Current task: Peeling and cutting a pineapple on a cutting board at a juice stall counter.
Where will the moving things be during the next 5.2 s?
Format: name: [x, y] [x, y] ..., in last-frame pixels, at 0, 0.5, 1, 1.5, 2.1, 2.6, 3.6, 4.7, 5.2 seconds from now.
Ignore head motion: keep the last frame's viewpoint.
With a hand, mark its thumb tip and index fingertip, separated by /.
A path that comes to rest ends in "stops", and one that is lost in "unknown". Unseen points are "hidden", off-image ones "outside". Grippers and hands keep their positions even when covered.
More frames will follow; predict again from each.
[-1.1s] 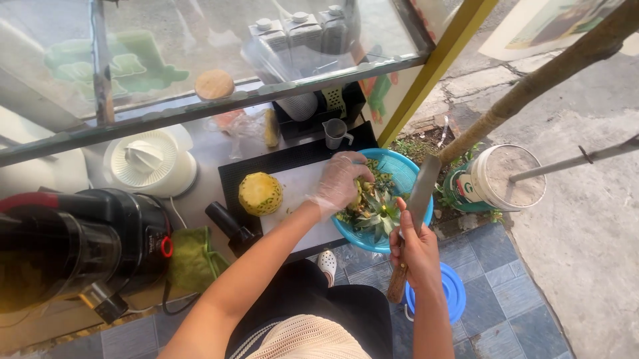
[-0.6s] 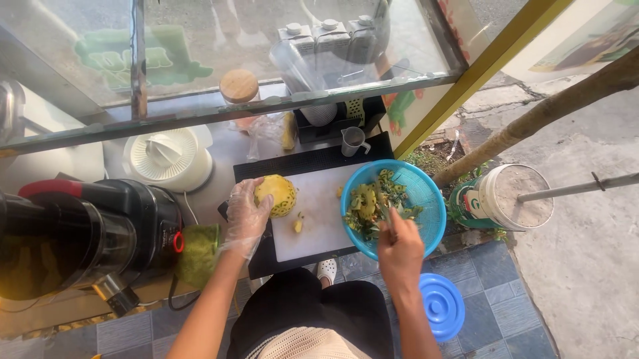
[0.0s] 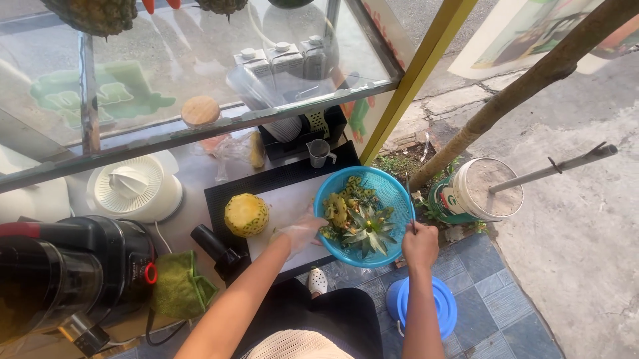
blue plastic basket of pineapple peels: [364, 216] [371, 228] [273, 66] [244, 49] stops
kitchen knife with wooden handle: [411, 211] [484, 202] [400, 170] [321, 194] [270, 214] [334, 186] [341, 179] [282, 205] [285, 209]
peeled pineapple: [247, 214] [247, 214] [247, 214] [247, 214] [241, 210] [261, 217] [281, 209] [276, 203] [273, 200]
small pineapple scrap: [272, 241] [272, 241] [272, 241] [272, 241] [272, 241] [301, 223] [351, 191] [341, 183] [341, 183]
small clear measuring cup: [318, 154] [318, 154] [318, 154] [318, 154] [318, 154] [318, 154] [322, 145] [313, 138] [313, 138]
left hand: [326, 221]/[319, 206] [307, 222]/[315, 207] [219, 110]/[202, 77] [228, 191]/[230, 181] [255, 210]/[226, 193] [268, 208]/[250, 197] [278, 205]/[261, 204] [268, 181]/[256, 174] [282, 153]/[278, 150]
right hand: [410, 225]/[410, 225] [460, 208]/[459, 197] [388, 185]/[380, 171] [327, 210]/[321, 202] [262, 240]/[273, 231] [326, 210]/[333, 203] [347, 193]/[351, 179] [291, 233]/[301, 236] [291, 234]/[300, 236]

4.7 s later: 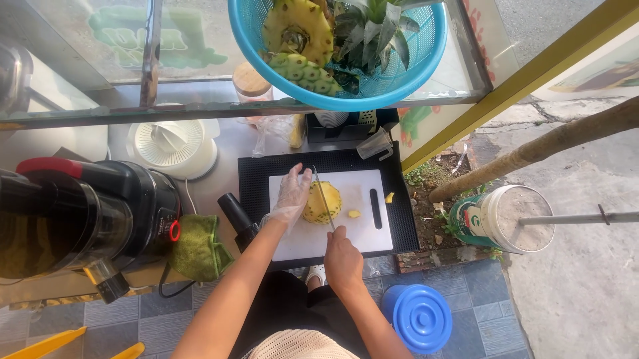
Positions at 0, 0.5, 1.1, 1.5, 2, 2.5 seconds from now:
kitchen knife with wooden handle: [326, 204] [327, 208] [325, 206] [317, 217] [323, 205] [328, 205]
left hand: [315, 175]/[302, 163] [335, 149]/[330, 143] [327, 161]/[333, 153] [328, 162]/[330, 153] [328, 161]/[316, 152] [315, 206]/[293, 185]
right hand: [329, 235]/[339, 240] [328, 236]/[337, 239] [326, 232]/[335, 236] [323, 234]/[331, 236] [327, 236]/[332, 227] [330, 235]/[340, 237]

